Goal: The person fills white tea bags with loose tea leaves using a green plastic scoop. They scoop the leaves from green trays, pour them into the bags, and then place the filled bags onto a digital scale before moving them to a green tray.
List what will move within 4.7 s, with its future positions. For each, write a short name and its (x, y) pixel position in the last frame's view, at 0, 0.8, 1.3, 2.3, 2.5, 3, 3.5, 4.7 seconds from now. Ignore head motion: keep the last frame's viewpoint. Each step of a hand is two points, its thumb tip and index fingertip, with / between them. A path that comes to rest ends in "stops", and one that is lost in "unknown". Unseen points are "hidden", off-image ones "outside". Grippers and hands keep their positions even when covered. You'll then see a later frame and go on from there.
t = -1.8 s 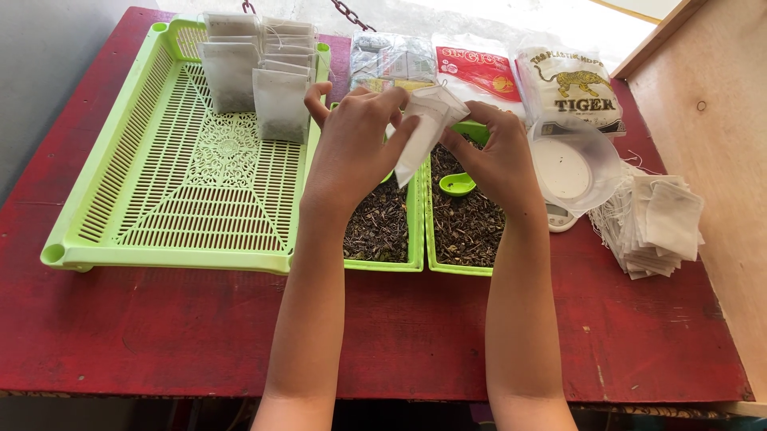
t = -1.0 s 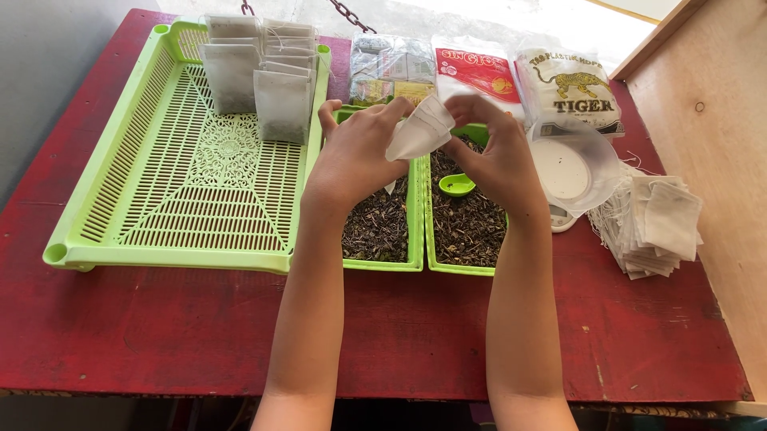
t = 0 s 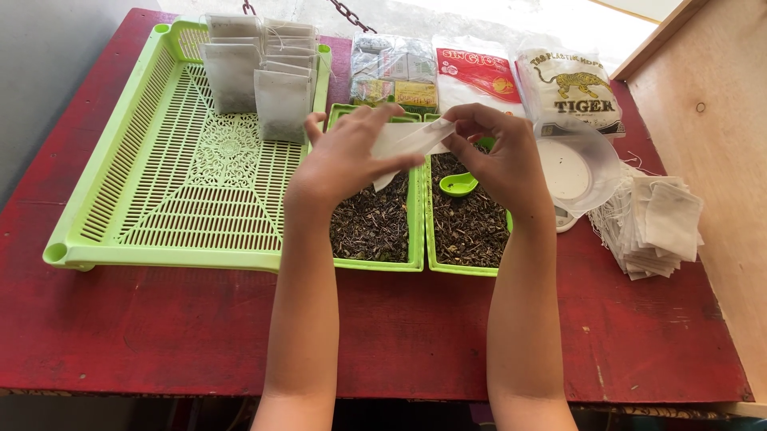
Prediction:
green plastic scoop: (460, 183) (460, 183) (460, 183) (460, 183) (460, 183) (468, 180) (466, 183) (461, 155)
left hand: (424, 157)/(400, 119) (381, 117)/(384, 126) (420, 140)/(404, 91) (386, 168)/(405, 124) (388, 175)/(404, 127) (388, 162)/(397, 141) (388, 158)/(397, 142) (382, 158)/(398, 141)
right hand: (441, 141)/(444, 120) (448, 140)/(449, 129) (441, 140)/(441, 129) (464, 140)/(469, 106) (488, 167)/(489, 142) (490, 171)/(480, 150) (493, 185)/(493, 181) (479, 127)/(479, 129)

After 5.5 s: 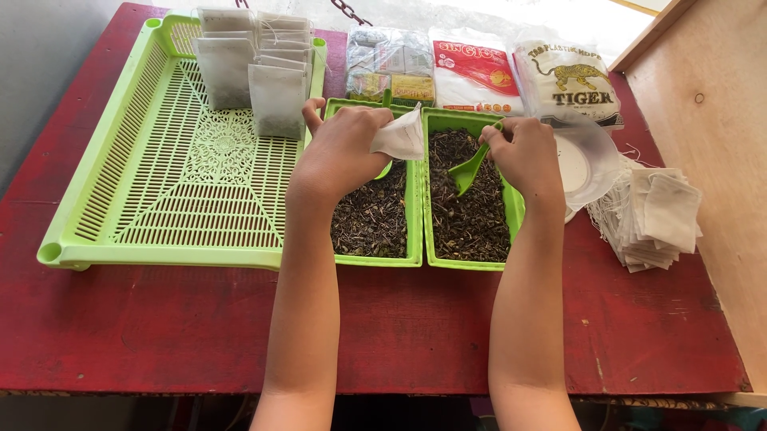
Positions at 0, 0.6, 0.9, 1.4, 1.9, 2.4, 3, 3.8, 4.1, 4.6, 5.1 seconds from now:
white tea bag: (400, 136) (402, 142) (405, 146) (414, 150) (425, 146) (422, 136) (411, 129) stops
green plastic scoop: (470, 169) (492, 144) (496, 129) (482, 129) (467, 124) (465, 115) (477, 92) (480, 96) (481, 101) (486, 92) (477, 180)
left hand: (380, 148)/(394, 131) (379, 151)/(395, 133) (384, 157)/(395, 146) (398, 165)/(399, 156) (449, 171)/(417, 143) (439, 160)/(413, 116) (432, 146)/(402, 112) (431, 141)/(394, 100) (429, 143)/(397, 120) (429, 141)/(395, 114) (437, 143)/(393, 116)
right hand: (482, 130)/(481, 147) (529, 104)/(515, 120) (560, 87)/(539, 103) (539, 79)/(518, 99) (512, 81)/(493, 104) (498, 89)/(490, 96) (541, 92)/(526, 93) (539, 91)/(522, 93) (560, 96)/(539, 99) (547, 81)/(530, 89) (515, 153)/(511, 159)

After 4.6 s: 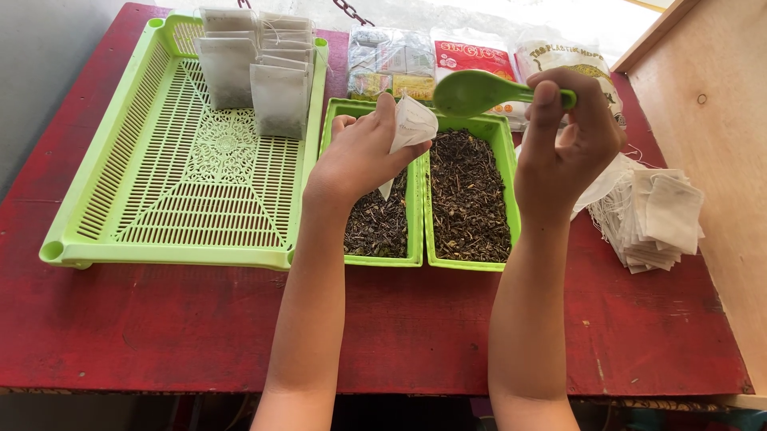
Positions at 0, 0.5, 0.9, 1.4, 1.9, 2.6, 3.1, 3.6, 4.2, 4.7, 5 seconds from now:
white tea bag: (411, 128) (412, 126) (418, 125) (433, 118) (444, 106) (446, 95) (455, 93) (458, 114) (450, 125) (441, 138) (440, 149)
green plastic scoop: (485, 92) (478, 181) (470, 185) stops
left hand: (430, 142)/(396, 115) (437, 144)/(394, 117) (448, 152)/(399, 113) (443, 168)/(403, 109) (426, 150)/(420, 144) (419, 142)/(411, 140) (411, 135)/(409, 139) (425, 137)/(413, 137) (432, 124)/(429, 109) (439, 131)/(433, 115) (434, 130)/(433, 124)
right hand: (548, 81)/(531, 90) (516, 154)/(512, 160) (490, 126)/(501, 124) (451, 109)/(461, 100) (445, 125)/(466, 120) (441, 148)/(450, 146) (440, 144)/(450, 139) (442, 140)/(445, 136) (445, 134)/(444, 134) (445, 132)/(450, 129) (441, 135)/(450, 125)

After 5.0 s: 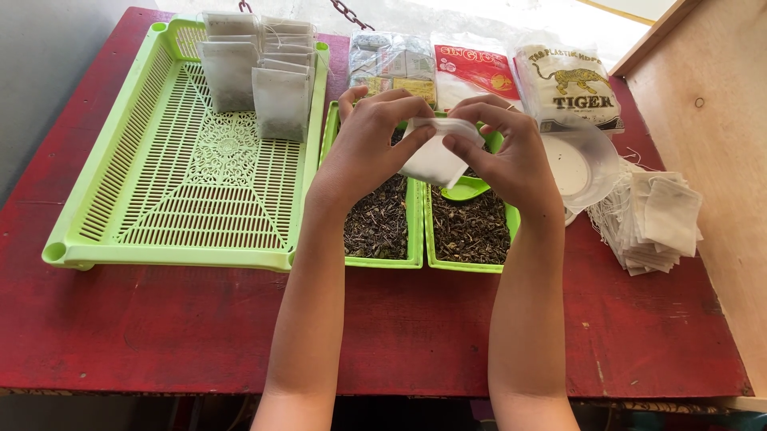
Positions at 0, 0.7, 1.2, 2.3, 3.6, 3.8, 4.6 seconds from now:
white tea bag: (439, 151) (449, 152) (429, 145) (432, 147) (435, 143) (435, 147) (428, 133)
left hand: (433, 133)/(432, 126) (437, 141)/(419, 108) (422, 121)/(416, 118) (420, 128)/(415, 126) (457, 189)/(444, 123) (438, 184)/(426, 169) (410, 159)/(415, 139)
right hand: (440, 137)/(449, 127) (451, 124)/(462, 128) (480, 102)/(457, 112) (454, 129)/(471, 128) (463, 126)/(466, 120) (463, 126)/(467, 122) (481, 131)/(485, 99)

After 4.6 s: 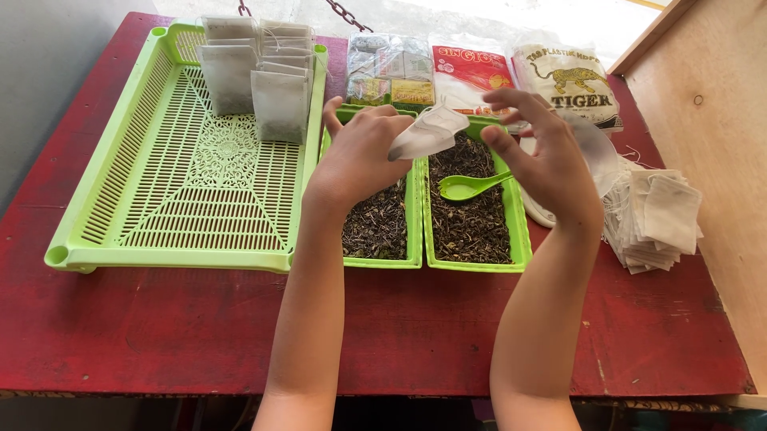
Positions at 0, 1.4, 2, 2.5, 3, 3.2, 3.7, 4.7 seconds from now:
white tea bag: (425, 134) (422, 140) (422, 140) (419, 144) (399, 156) (409, 165) (415, 154) (410, 137)
green plastic scoop: (472, 186) (468, 153) (474, 167) (486, 157) (489, 137) (479, 137) (453, 117) (470, 169)
left hand: (408, 160)/(413, 140) (399, 155)/(408, 132) (396, 157)/(405, 135) (390, 158)/(402, 140) (361, 178)/(368, 178) (367, 184)/(381, 187) (412, 179)/(391, 180) (398, 159)/(390, 146)
right hand: (477, 132)/(481, 100) (481, 129)/(478, 126) (494, 131)/(490, 137) (526, 117)/(513, 128) (571, 92)/(548, 106) (552, 88)/(530, 103) (510, 93)/(499, 102) (520, 138)/(510, 142)

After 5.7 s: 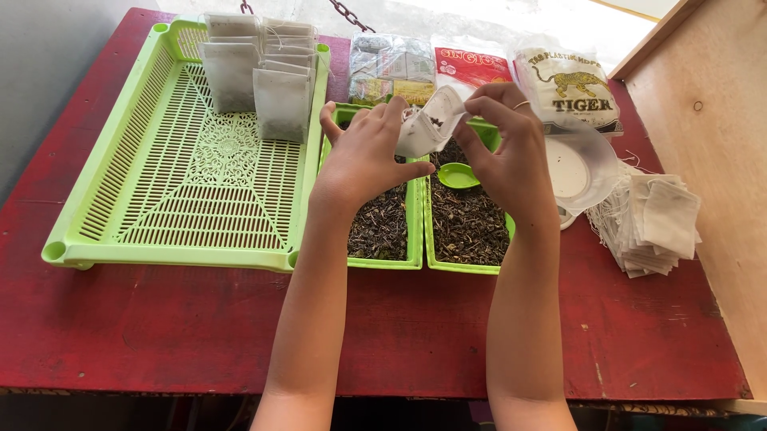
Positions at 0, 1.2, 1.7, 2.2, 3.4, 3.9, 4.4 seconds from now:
white tea bag: (428, 125) (441, 116) (441, 97) (448, 90) (451, 105) stops
left hand: (431, 170)/(405, 118) (435, 156)/(425, 138) (425, 151)/(420, 141) (422, 142)/(416, 138) (441, 149)/(429, 140) (440, 125)/(437, 120) (445, 122)/(433, 120)
right hand: (452, 123)/(456, 122) (442, 140)/(448, 138) (435, 161)/(449, 137) (437, 151)/(442, 143) (446, 142)/(447, 126) (454, 129)/(447, 126) (454, 124)/(449, 118)

